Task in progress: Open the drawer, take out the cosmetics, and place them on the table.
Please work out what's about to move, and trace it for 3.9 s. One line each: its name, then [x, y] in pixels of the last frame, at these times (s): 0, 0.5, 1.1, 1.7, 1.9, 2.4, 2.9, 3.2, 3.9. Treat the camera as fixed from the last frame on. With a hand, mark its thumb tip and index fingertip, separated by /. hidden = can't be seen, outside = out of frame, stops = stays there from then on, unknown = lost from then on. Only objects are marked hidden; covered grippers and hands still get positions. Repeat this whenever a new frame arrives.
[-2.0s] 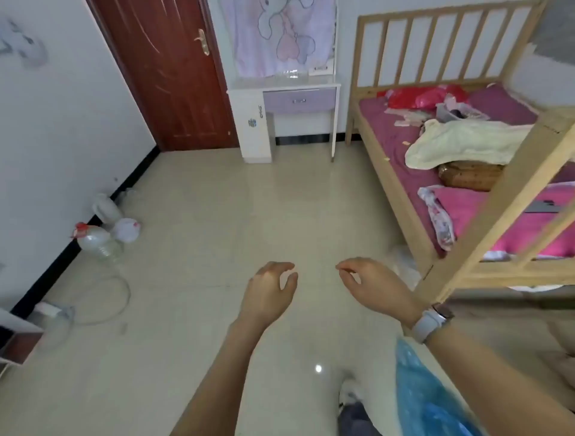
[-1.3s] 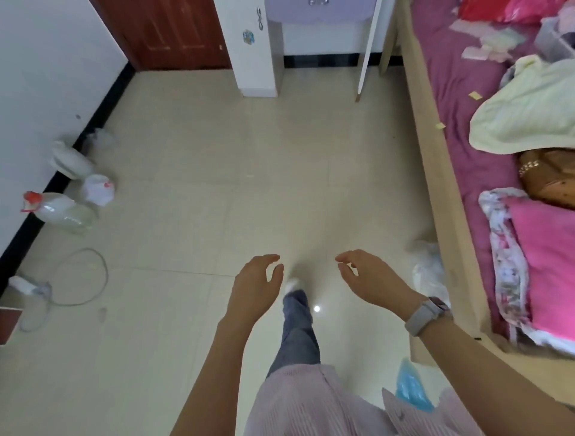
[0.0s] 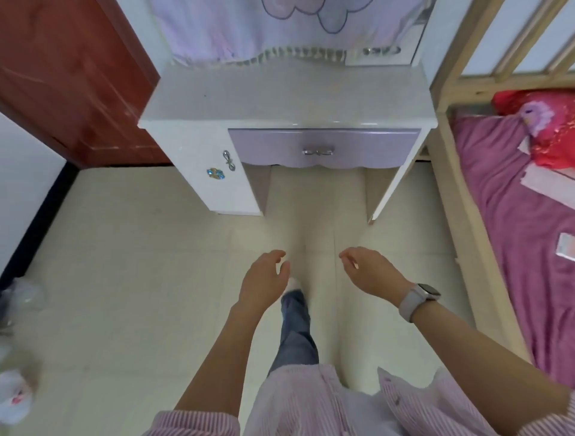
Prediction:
dark brown bottle with black cap: hidden hidden hidden hidden hidden [304, 124] [304, 124] [304, 124] [312, 154]
peach cosmetic tube: hidden hidden hidden [300, 138] [300, 138] [300, 138] [300, 138] [300, 138] [309, 174]
brown four-pan palette: hidden hidden hidden [348, 109] [348, 109] [348, 109] [348, 109] [348, 109] [364, 151]
gold mascara tube: hidden hidden hidden [344, 137] [344, 137] [344, 137] [344, 137] [344, 137] [352, 177]
left hand: [285, 260]/[283, 250] [280, 132]/[279, 125] [279, 127]/[278, 116] [287, 143]/[286, 133] [294, 154]/[291, 154] [288, 182]/[285, 174] [284, 193]/[283, 185] [301, 167]/[296, 169] [302, 182]/[308, 169]
right hand: [345, 256]/[341, 256] [314, 136]/[313, 135] [322, 167]/[321, 165] [324, 150]/[321, 152] [343, 159]/[343, 150] [345, 184]/[345, 175] [341, 196]/[340, 186] [342, 175]/[339, 177] [369, 181]/[365, 173]

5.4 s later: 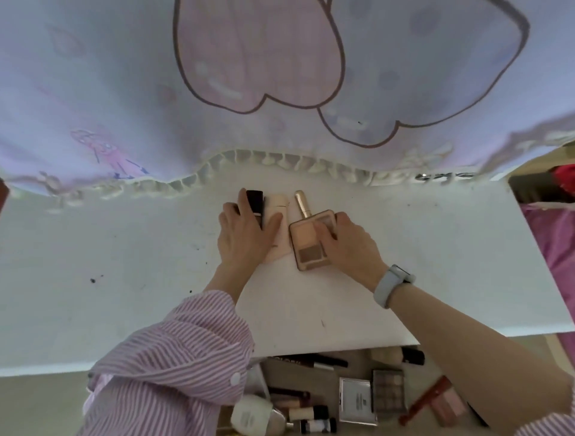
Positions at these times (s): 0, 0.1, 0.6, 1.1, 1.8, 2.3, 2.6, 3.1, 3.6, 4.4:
dark brown bottle with black cap: [254, 209] [255, 208] [250, 202] [248, 224] stops
brown four-pan palette: [314, 241] [319, 235] [340, 216] stops
gold mascara tube: [303, 205] [301, 203] [306, 224] stops
nine-pan eyeshadow palette: [388, 391] [388, 391] [388, 391] [388, 391] [394, 395] [369, 412] [375, 410] [376, 406] [279, 276] [251, 290]
silver square compact: [357, 401] [357, 401] [357, 401] [357, 401] [361, 394] [364, 389] [367, 405] outside [307, 303] [308, 278]
pink blush compact: [448, 406] [448, 406] [448, 406] [448, 406] hidden hidden hidden [443, 412] [340, 278] [340, 276]
red cosmetic pencil: [424, 401] [424, 401] [424, 401] [424, 401] [420, 412] [424, 410] [426, 419] [419, 374] [350, 244] [358, 266]
left hand: [277, 213]/[239, 187] [272, 208]/[242, 179] [272, 234]/[256, 206] [324, 309]/[322, 285] [391, 397]/[380, 356] [368, 402]/[358, 383] [367, 411]/[362, 379] [377, 413]/[377, 383] [282, 275]/[266, 270] [246, 291]/[234, 270]
right hand: [318, 218]/[329, 229] [328, 209]/[332, 226] [348, 211]/[360, 185] [377, 314]/[362, 297] [431, 400]/[428, 379] [440, 406]/[430, 386] [438, 410]/[432, 397] [431, 385]/[424, 381] [353, 254]/[343, 251] [351, 308]/[344, 275]

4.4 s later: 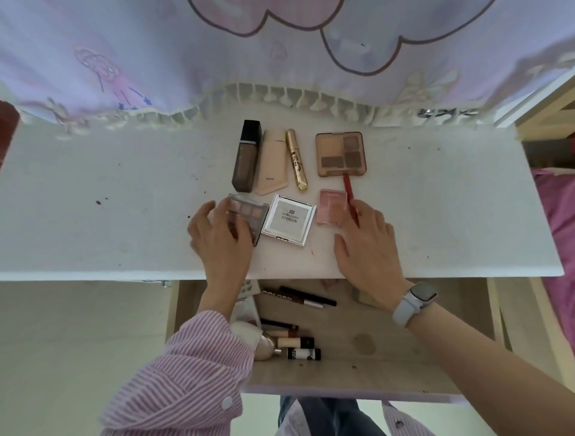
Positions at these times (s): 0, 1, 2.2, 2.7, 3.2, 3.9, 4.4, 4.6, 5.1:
nine-pan eyeshadow palette: [246, 218] [259, 217] stops
red cosmetic pencil: [349, 196] [366, 226] stops
beige foundation bottle with black cap: [367, 298] [367, 298] [383, 178] [388, 154] [391, 159] stops
navy lipstick case: hidden hidden [419, 189] [409, 182] stops
white oval bottle: [254, 342] [254, 342] [254, 342] [254, 342] [254, 342] [255, 347] [240, 332] [234, 328] [164, 266]
pair of black and brown makeup pens: [299, 297] [299, 297] [299, 297] [299, 297] [299, 297] [288, 305] [287, 310] [285, 310] [223, 253]
left hand: [240, 217]/[230, 198] [346, 332]/[346, 314] [404, 195]/[387, 171] [399, 170]/[384, 144] [338, 309]/[334, 295] [257, 348]/[261, 316] [254, 342]/[245, 315] [253, 337]/[237, 310] [161, 248]/[157, 238]
right hand: [341, 240]/[336, 209] [429, 333]/[425, 317] [417, 199]/[415, 192] [422, 187]/[425, 159] [364, 299]/[351, 288] [303, 314]/[306, 295] [305, 319]/[307, 306] [294, 322]/[307, 305] [240, 269]/[230, 237]

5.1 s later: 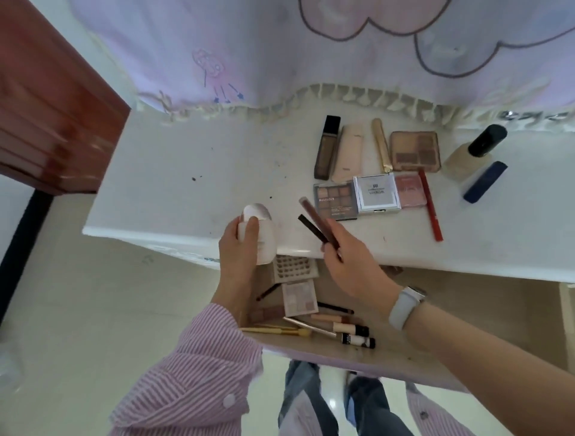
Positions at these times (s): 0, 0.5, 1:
white oval bottle: [258, 234] [245, 157] [261, 150]
pair of black and brown makeup pens: [317, 225] [272, 154] [288, 156]
left hand: [254, 219]/[247, 212] [249, 159]/[235, 144] [271, 165]/[262, 140]
right hand: [323, 244]/[315, 215] [278, 177]/[278, 153] [293, 184]/[294, 164]

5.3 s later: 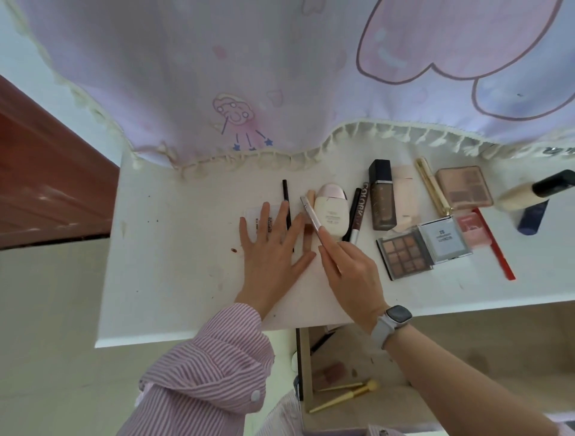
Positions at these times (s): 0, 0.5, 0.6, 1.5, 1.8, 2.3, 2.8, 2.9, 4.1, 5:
yellow makeup brushes: [344, 396] [344, 396] [344, 396] [356, 384] [352, 379] [357, 381] [354, 385] [357, 386] [533, 201] [518, 181]
pink lip gloss tube: [330, 375] [330, 375] [330, 375] hidden hidden hidden hidden [366, 381] hidden [546, 187]
pair of small black-capped concealer tubes: hidden hidden hidden [425, 376] [423, 378] [428, 371] [427, 353] [433, 351] outside [559, 193]
left hand: [311, 247]/[296, 216] [291, 241]/[288, 218] [288, 241]/[279, 214] [354, 373]/[347, 357] [355, 390]/[342, 381] [364, 396]/[354, 379] [366, 404]/[352, 390] [369, 405]/[363, 396] outside/[550, 200] [567, 232]/[544, 202]
right hand: [323, 247]/[320, 227] [312, 243]/[313, 227] [310, 245]/[311, 227] [437, 380]/[421, 357] [427, 381]/[422, 370] [421, 374]/[426, 374] [424, 363]/[423, 360] [427, 360]/[428, 356] outside outside/[569, 179]

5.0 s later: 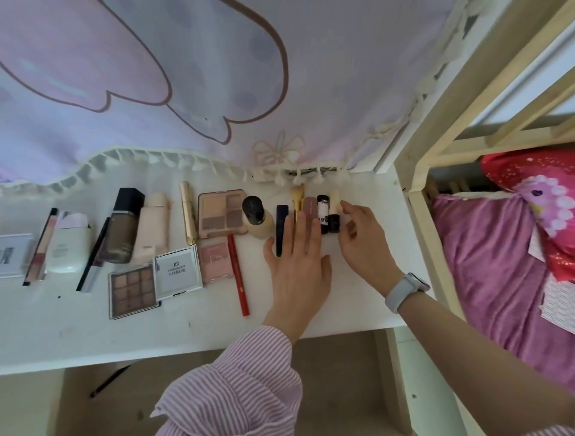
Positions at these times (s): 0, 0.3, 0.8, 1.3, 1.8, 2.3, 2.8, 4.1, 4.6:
yellow makeup brushes: [297, 202] [308, 232] stops
white false eyelash tray: [137, 350] [137, 350] [137, 350] [137, 343] [173, 377] [169, 376] [171, 390] [184, 381] [199, 380]
thin black makeup brush: [110, 381] [110, 381] [110, 381] [110, 381] hidden hidden hidden [143, 389] [205, 391]
small clear pink makeup case: [237, 335] [237, 335] [237, 335] [237, 335] [236, 345] [234, 354] [233, 364] [220, 373] [235, 374]
tiny white square box: [188, 339] [188, 339] [188, 339] [188, 339] [201, 350] [211, 354] [226, 384] [211, 381] [226, 379]
left hand: [321, 258]/[311, 225] [303, 298]/[304, 270] [162, 404]/[168, 375] [178, 395]/[176, 349] [169, 400]/[165, 348] [166, 403]/[146, 335] [149, 413]/[139, 392] [90, 409]/[112, 389] [175, 383]/[186, 364]
right hand: [343, 222]/[341, 199] [339, 247]/[334, 225] [225, 402]/[222, 383] [222, 372]/[224, 337] [209, 371]/[208, 347] [213, 358]/[218, 333] [230, 384]/[238, 361] [213, 379]/[220, 365] [227, 373]/[233, 357]

